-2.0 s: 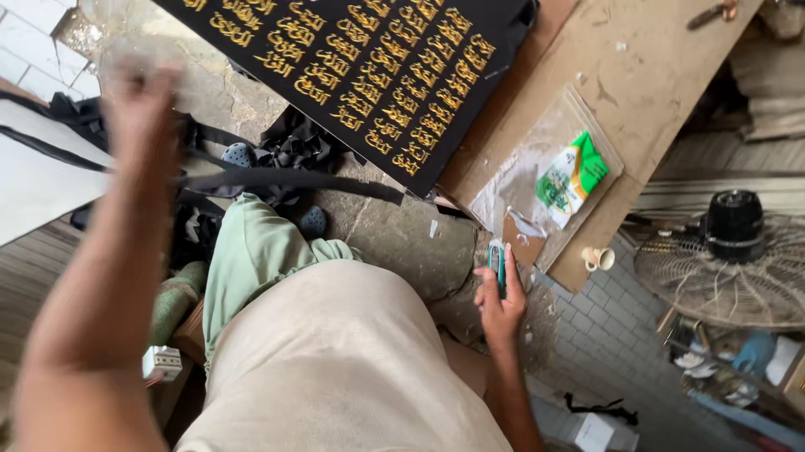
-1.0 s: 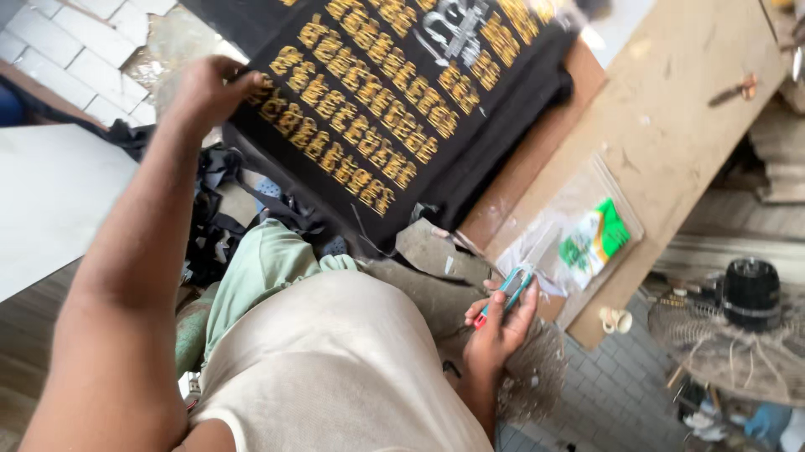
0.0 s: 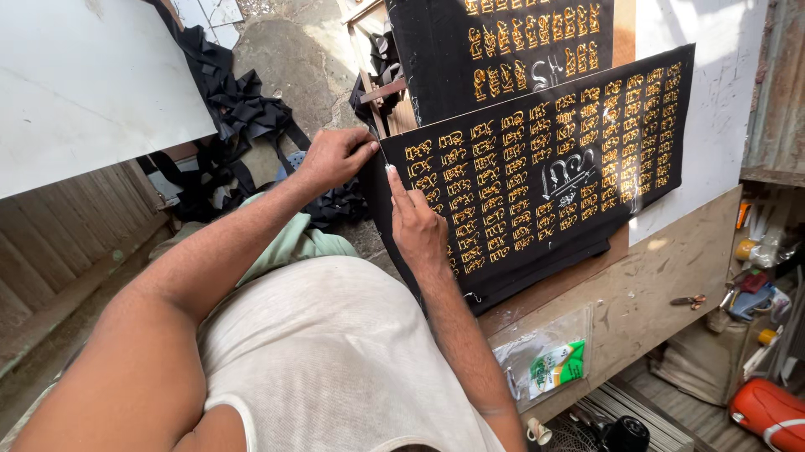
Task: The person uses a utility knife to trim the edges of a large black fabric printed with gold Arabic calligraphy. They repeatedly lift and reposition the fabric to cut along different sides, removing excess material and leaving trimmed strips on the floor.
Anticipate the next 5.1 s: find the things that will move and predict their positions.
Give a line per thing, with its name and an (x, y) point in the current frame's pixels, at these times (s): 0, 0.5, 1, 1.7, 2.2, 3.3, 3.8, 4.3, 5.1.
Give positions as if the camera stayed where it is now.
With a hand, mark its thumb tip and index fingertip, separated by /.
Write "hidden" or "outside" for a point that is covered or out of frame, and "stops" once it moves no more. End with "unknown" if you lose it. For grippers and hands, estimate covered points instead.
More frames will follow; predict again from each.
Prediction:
teal utility knife: (391, 171) (390, 173) (435, 364) (468, 356) (482, 215) (472, 9) outside outside outside
black panel with gold calligraphy: (553, 178) (553, 185) (546, 214) (528, 185) (435, 89) (475, 118) (484, 118) (487, 124) (466, 135)
wide black fabric strip: (377, 207) (377, 210) (356, 254) (400, 301) hidden hidden hidden hidden hidden
left hand: (378, 145)/(374, 144) (375, 146)/(369, 144) (335, 192)/(324, 171) (401, 269)/(387, 260) outside outside outside outside outside
right hand: (395, 202)/(393, 171) (395, 201)/(391, 171) (438, 383)/(438, 361) (452, 357)/(482, 353) (467, 214)/(501, 215) (460, 30)/(492, 2) outside outside (396, 29)/outside

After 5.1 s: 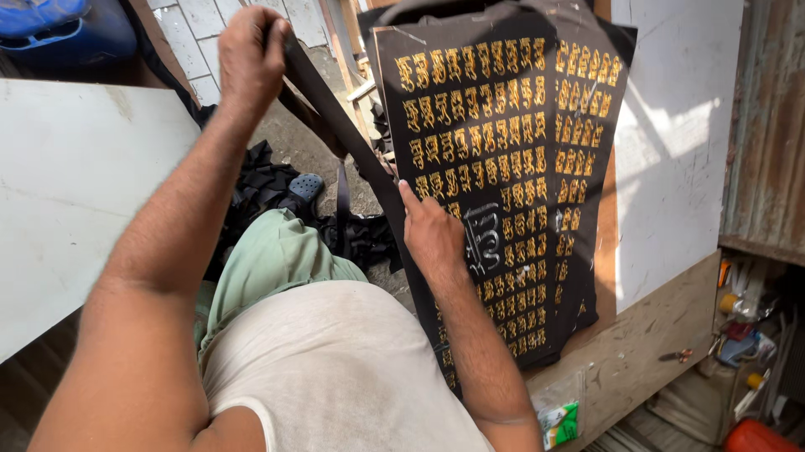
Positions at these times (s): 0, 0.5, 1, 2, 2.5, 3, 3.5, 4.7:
teal utility knife: (401, 183) (429, 362) outside outside (434, 436) (422, 417) outside outside
black panel with gold calligraphy: (478, 220) (478, 220) (478, 220) (449, 275) (465, 294) (471, 320) (466, 340) (516, 271)
long black fabric strip: (352, 138) (366, 261) (377, 361) hidden hidden hidden hidden hidden
short black fabric strip: hidden hidden hidden hidden (408, 423) (399, 426) (407, 418) (375, 291)
right hand: (410, 215)/(405, 187) (435, 388)/(431, 362) outside outside outside/(439, 440) (423, 439)/(423, 418) outside outside

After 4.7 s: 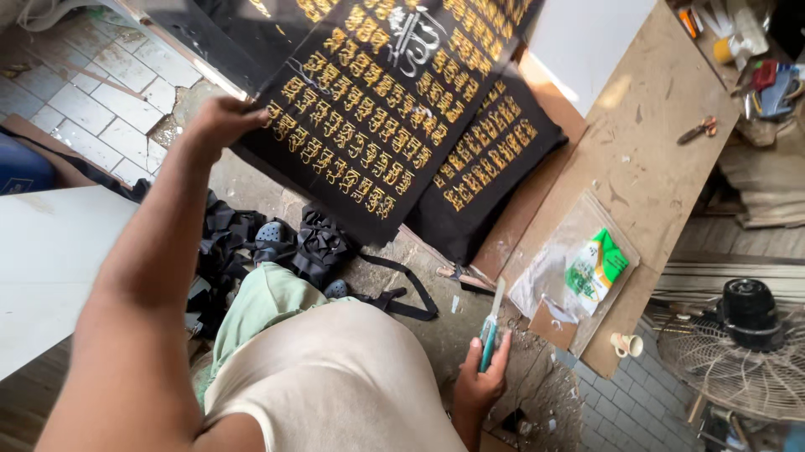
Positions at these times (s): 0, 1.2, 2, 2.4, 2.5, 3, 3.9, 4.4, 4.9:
teal utility knife: (489, 334) (213, 111) (219, 120) (402, 272) (424, 282) (455, 287) (421, 192) (474, 188) (481, 197)
black panel with gold calligraphy: (390, 75) (353, 20) (359, 27) (378, 50) (378, 50) (385, 56) outside outside hidden
black panel with gold calligraphy: (484, 157) (484, 157) (484, 157) (484, 157) (484, 157) (484, 157) (484, 157) (378, 47) (374, 34)
thin black fabric strip: hidden hidden (210, 141) (203, 177) hidden hidden hidden hidden hidden
left hand: (271, 116)/(262, 117) (177, 86)/(189, 90) (174, 94)/(176, 98) (159, 142)/(146, 134) (190, 156)/(151, 139) (294, 125)/(301, 127) outside outside outside
right hand: (476, 341)/(509, 332) (238, 137)/(210, 108) (244, 144)/(221, 120) (417, 287)/(402, 267) (432, 298)/(426, 275) (447, 298)/(483, 282) (410, 191)/(436, 197) (467, 174)/(470, 193) (474, 187)/(472, 201)

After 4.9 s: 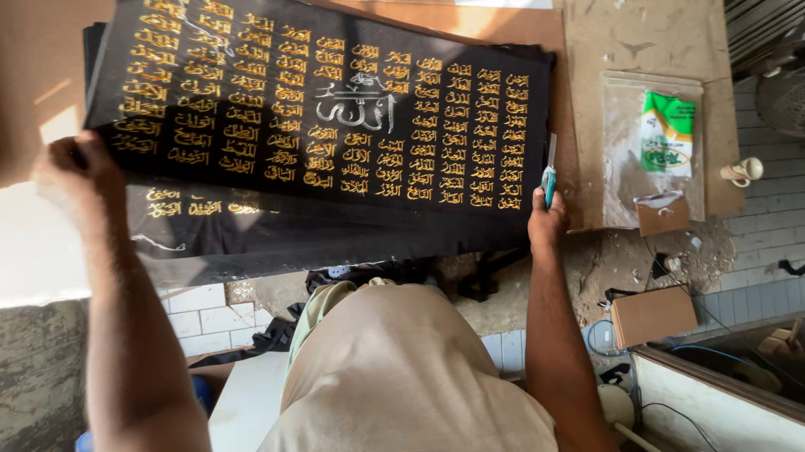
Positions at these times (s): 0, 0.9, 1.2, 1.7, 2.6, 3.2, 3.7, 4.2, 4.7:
teal utility knife: (548, 180) (608, 205) (420, 201) (213, 290) (276, 295) (321, 283) (553, 273) (682, 282) (720, 315)
black panel with gold calligraphy: (340, 113) (388, 186) (404, 174) (411, 156) (424, 155) (424, 155) (424, 155) (424, 155) (426, 169)
long thin black fabric strip: hidden hidden hidden hidden (238, 306) (249, 331) (357, 324) (469, 318) (583, 311)
left hand: (81, 135)/(83, 145) (189, 295)/(199, 293) (189, 291)/(199, 287) (188, 292)/(197, 289) (170, 317)/(179, 318) (146, 388)/(159, 380) unknown
right hand: (537, 178)/(541, 186) (592, 209)/(593, 205) (429, 227)/(424, 205) (243, 294)/(206, 288) (301, 299)/(272, 293) (352, 284)/(324, 281) (584, 276)/(556, 273) (691, 295)/(686, 281) (709, 326)/(736, 307)

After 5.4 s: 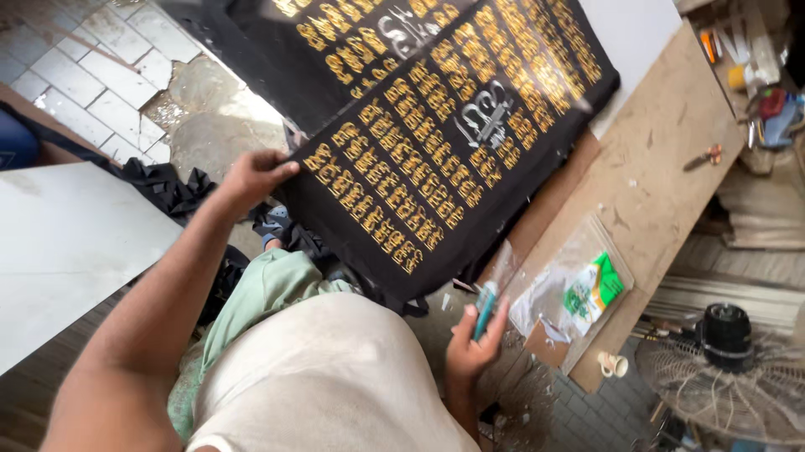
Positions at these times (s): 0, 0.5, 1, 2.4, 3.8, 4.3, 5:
teal utility knife: (485, 304) (284, 175) (274, 175) (478, 365) (447, 179) (161, 4) outside
black panel with gold calligraphy: (459, 132) (479, 127) (482, 124) (410, 158) (387, 156) (408, 145) (406, 129)
left hand: (304, 164)/(300, 160) (268, 168)/(273, 173) (258, 169)/(259, 170) (411, 304)/(398, 307) outside outside outside
right hand: (470, 307)/(506, 297) (304, 201)/(290, 170) (294, 201)/(275, 173) (466, 373)/(488, 358) (433, 174)/(467, 168) (183, 33)/outside (156, 13)/outside

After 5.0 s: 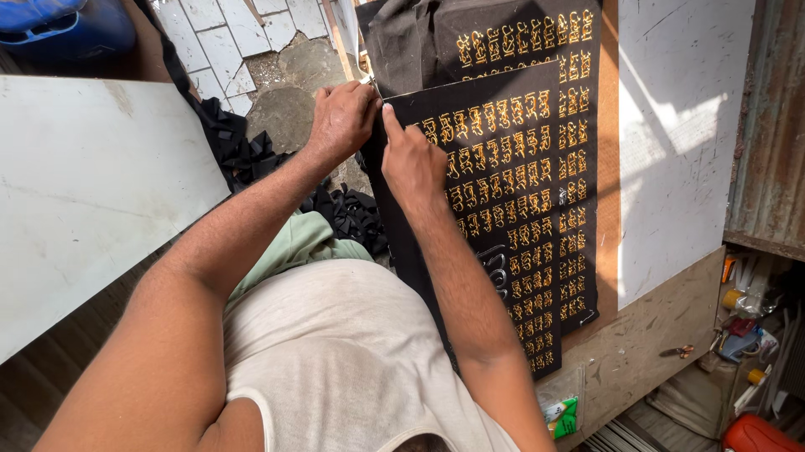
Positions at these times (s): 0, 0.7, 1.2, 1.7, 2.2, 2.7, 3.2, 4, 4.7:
teal utility knife: (386, 108) (412, 224) (436, 401) outside outside outside (420, 312) (380, 247) (429, 444)
black panel with gold calligraphy: (484, 239) (468, 251) (468, 251) (468, 251) (482, 264) (501, 228) (532, 244) (532, 263) (535, 302)
left hand: (382, 99)/(375, 101) (321, 88)/(312, 95) unknown
right hand: (389, 135)/(387, 96) (420, 256)/(418, 228) (441, 425)/(440, 405) outside outside outside (415, 325)/(435, 307) (384, 277)/(384, 250) outside/(435, 439)

